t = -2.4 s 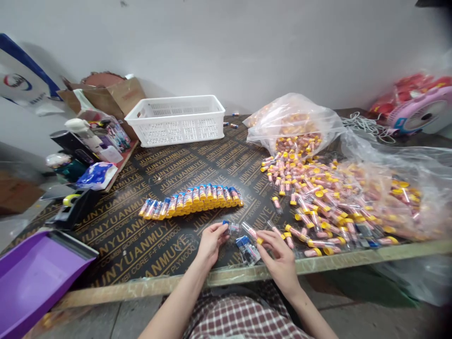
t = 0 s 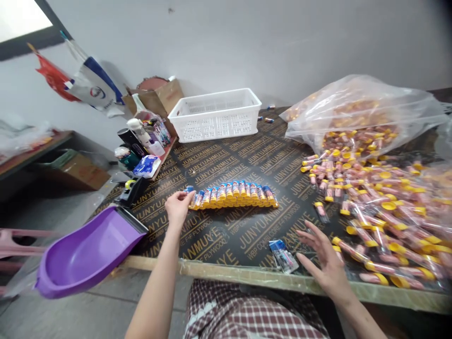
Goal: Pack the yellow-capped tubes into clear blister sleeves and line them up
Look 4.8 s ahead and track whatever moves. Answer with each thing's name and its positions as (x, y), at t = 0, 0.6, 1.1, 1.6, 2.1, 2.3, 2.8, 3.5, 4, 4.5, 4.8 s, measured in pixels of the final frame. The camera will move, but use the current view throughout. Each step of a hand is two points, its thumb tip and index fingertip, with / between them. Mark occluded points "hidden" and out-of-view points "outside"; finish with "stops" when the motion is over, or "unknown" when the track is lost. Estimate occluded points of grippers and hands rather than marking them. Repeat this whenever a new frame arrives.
yellow-capped pink tube: (319, 241) (316, 238) (319, 242) (298, 242) (287, 243) (280, 248) (280, 251) (284, 262) (284, 261) (214, 207) (193, 198)
clear sleeve with blue top: hidden hidden (281, 251) (267, 230) (262, 229) (265, 232) (265, 235) (282, 254) (281, 254) (213, 203) (194, 195)
left hand: (198, 193)/(193, 196) (260, 229)/(257, 231) (279, 248)/(280, 250) (269, 233)/(260, 225) (257, 221)/(255, 225) (258, 222)/(256, 226) (255, 221)/(253, 227) (288, 255)/(284, 253) (289, 255)/(282, 254) (220, 203)/(215, 206) (197, 192)/(190, 196)
right hand: (299, 252)/(309, 225) (318, 239)/(320, 229) (319, 244)/(316, 232) (305, 253)/(299, 241) (296, 258)/(289, 244) (291, 261)/(282, 247) (289, 264)/(280, 249) (289, 277)/(287, 238) (287, 276)/(289, 239) (302, 223)/(311, 205) (317, 222)/(314, 208)

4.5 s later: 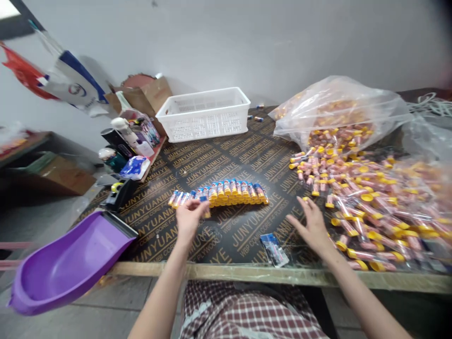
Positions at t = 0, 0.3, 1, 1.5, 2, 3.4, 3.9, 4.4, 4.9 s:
yellow-capped pink tube: (205, 206) (183, 199) hidden hidden hidden hidden hidden hidden hidden
clear sleeve with blue top: (204, 202) (185, 195) hidden hidden hidden hidden hidden hidden hidden
yellow-capped pink tube: (307, 202) (302, 211) (301, 227) (292, 234) (284, 236) (277, 255) (272, 251) (191, 197) hidden
clear sleeve with blue top: hidden hidden (273, 246) (260, 223) (255, 225) (273, 248) (269, 245) (191, 193) hidden
left hand: (210, 202)/(206, 206) (188, 192)/(180, 196) (268, 240)/(265, 240) (261, 227)/(253, 220) (251, 217)/(249, 221) (281, 247)/(276, 244) (277, 246)/(273, 243) (196, 190)/(189, 193) (269, 239)/(264, 237)
right hand: (290, 217)/(298, 199) (304, 215)/(301, 202) (299, 235)/(303, 212) (296, 243)/(297, 237) (290, 250)/(287, 242) (282, 269)/(277, 231) (278, 266)/(277, 229) (293, 248)/(301, 220) (316, 237)/(321, 231)

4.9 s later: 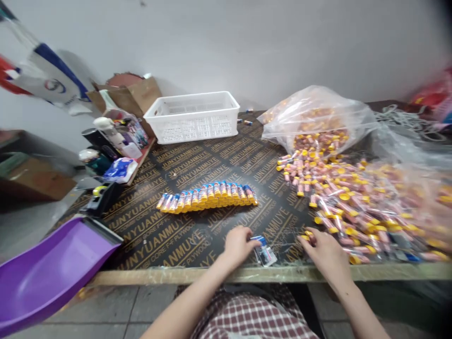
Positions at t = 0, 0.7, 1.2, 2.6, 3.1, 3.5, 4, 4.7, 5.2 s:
yellow-capped pink tube: (306, 236) (293, 235) (287, 239) (269, 236) (259, 242) (263, 254) (263, 253) (190, 194) hidden
clear sleeve with blue top: (261, 247) (261, 246) (261, 244) (247, 226) (250, 231) (261, 248) (261, 247) (191, 190) hidden
left hand: (258, 239)/(253, 237) (254, 241)/(254, 239) (253, 243)/(255, 243) (242, 220)/(240, 226) (254, 229)/(250, 224) (267, 248)/(266, 247) (267, 249)/(265, 249) (201, 186)/(192, 188) (255, 241)/(251, 239)
right hand: (301, 235)/(305, 230) (289, 235)/(286, 228) (283, 238)/(281, 237) (277, 250)/(271, 236) (268, 253)/(263, 233) (269, 268)/(264, 233) (267, 269)/(266, 231) (275, 246)/(274, 225) (305, 234)/(307, 224)

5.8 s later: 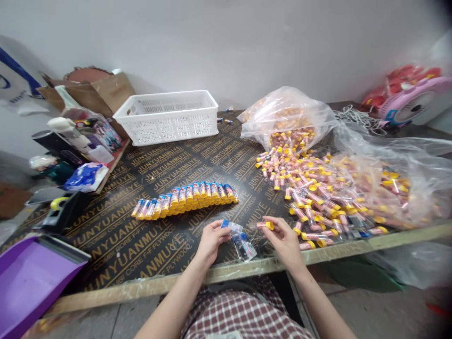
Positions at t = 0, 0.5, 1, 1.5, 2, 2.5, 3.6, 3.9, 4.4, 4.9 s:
yellow-capped pink tube: (266, 225) (244, 231) (236, 238) (242, 249) (243, 250) (193, 212) hidden hidden hidden hidden
clear sleeve with blue top: (232, 227) (224, 224) (225, 226) (240, 243) (241, 244) (194, 207) hidden hidden hidden hidden
yellow-capped pink tube: (297, 228) (297, 228) (297, 228) (297, 228) (297, 228) (297, 228) (298, 225) (287, 223) (257, 225) (242, 234)
clear sleeve with blue top: hidden hidden hidden hidden hidden hidden (245, 244) (244, 241) (229, 224) (227, 223)
left hand: (233, 228)/(228, 225) (219, 217)/(219, 223) (230, 226)/(226, 221) (243, 240)/(245, 244) (243, 242)/(244, 247) (199, 207)/(195, 211) (237, 237)/(237, 241) (236, 237)/(234, 239) (229, 223)/(226, 222) (221, 218)/(220, 223)
right hand: (265, 227)/(263, 218) (253, 242)/(248, 231) (247, 247)/(239, 234) (250, 262)/(243, 226) (250, 262)/(247, 225) (247, 245)/(256, 215) (294, 226)/(296, 221) (285, 222)/(284, 219) (263, 233)/(263, 224) (252, 243)/(246, 234)

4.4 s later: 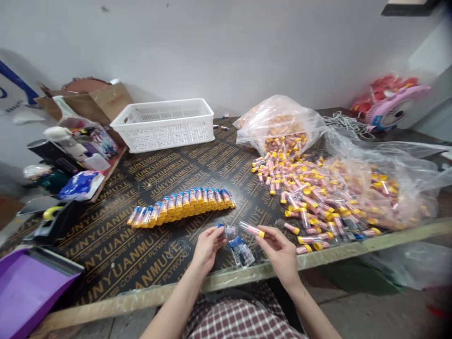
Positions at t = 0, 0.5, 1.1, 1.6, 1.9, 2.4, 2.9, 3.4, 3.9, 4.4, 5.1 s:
yellow-capped pink tube: (253, 230) (238, 239) (236, 252) (237, 256) (237, 255) (163, 206) hidden hidden hidden hidden hidden
clear sleeve with blue top: (226, 230) (223, 229) (234, 245) (236, 250) (236, 249) (167, 200) hidden hidden hidden hidden hidden
yellow-capped pink tube: (292, 228) (292, 228) (292, 228) (292, 228) (292, 228) (292, 228) (292, 228) (289, 227) (274, 227) (244, 233) (232, 243)
clear sleeve with blue top: hidden hidden hidden hidden hidden hidden hidden (242, 249) (237, 239) (224, 229) (224, 232)
left hand: (226, 229)/(223, 228) (217, 224)/(217, 229) (237, 241)/(239, 245) (241, 248)/(241, 252) (240, 248)/(239, 254) (175, 201)/(170, 206) (174, 203)/(173, 210) (235, 244)/(234, 248) (235, 238)/(228, 242) (218, 224)/(217, 228) (227, 231)/(226, 225)
right hand: (259, 238)/(259, 229) (249, 248)/(243, 239) (245, 262)/(241, 228) (245, 270)/(240, 233) (244, 270)/(240, 233) (250, 246)/(258, 218) (258, 239)/(264, 216) (284, 227)/(281, 218) (273, 228)/(269, 218) (252, 243)/(247, 232) (244, 252)/(235, 239)

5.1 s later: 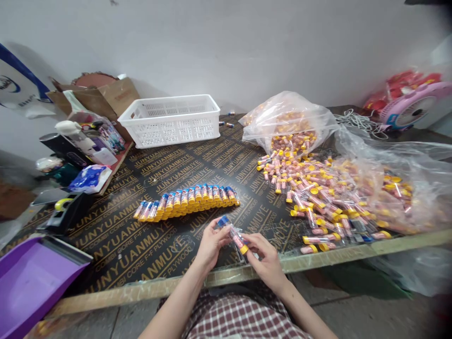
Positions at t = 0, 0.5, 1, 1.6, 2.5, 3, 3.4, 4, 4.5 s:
yellow-capped pink tube: (238, 240) (245, 252) (242, 251) (146, 207) hidden hidden hidden hidden hidden
clear sleeve with blue top: (230, 229) (244, 245) (241, 246) (148, 202) hidden hidden hidden hidden hidden
yellow-capped pink tube: hidden hidden hidden hidden (303, 215) (286, 216) (249, 230) (237, 241) (243, 254)
clear sleeve with blue top: hidden (230, 232) (230, 232) (230, 232) (225, 225) (223, 222) (228, 224) (230, 230) (242, 248)
left hand: (232, 228)/(231, 222) (248, 249)/(250, 247) (248, 249)/(249, 248) (152, 201)/(147, 207) (219, 225)/(215, 230) (225, 226)/(222, 224) (222, 220)/(222, 226) (232, 228)/(233, 223) (247, 246)/(247, 247)
right hand: (249, 249)/(241, 236) (250, 264)/(246, 228) (248, 265)/(248, 228) (255, 241)/(256, 224) (302, 221)/(297, 214) (281, 217)/(279, 210) (258, 241)/(252, 231) (249, 251)/(243, 232) (251, 269)/(245, 232)

